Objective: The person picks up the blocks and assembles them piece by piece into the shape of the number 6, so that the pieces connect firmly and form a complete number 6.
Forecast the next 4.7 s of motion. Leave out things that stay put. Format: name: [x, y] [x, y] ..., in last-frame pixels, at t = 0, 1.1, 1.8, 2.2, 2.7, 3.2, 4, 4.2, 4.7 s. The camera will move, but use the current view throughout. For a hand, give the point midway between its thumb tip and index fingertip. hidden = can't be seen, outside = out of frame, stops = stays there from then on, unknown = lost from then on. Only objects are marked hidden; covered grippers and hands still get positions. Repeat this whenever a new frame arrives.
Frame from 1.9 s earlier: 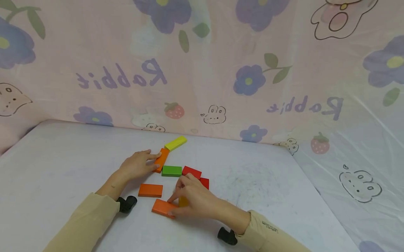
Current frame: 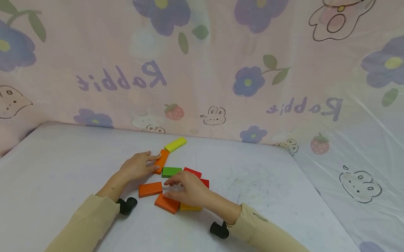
orange block: [150, 189] [150, 188] [153, 183] [153, 185] [153, 185] [156, 184] stops
right hand: [166, 192] [156, 189] [157, 188] [155, 184] [154, 183] [159, 184] [159, 184] [158, 184] [162, 182]

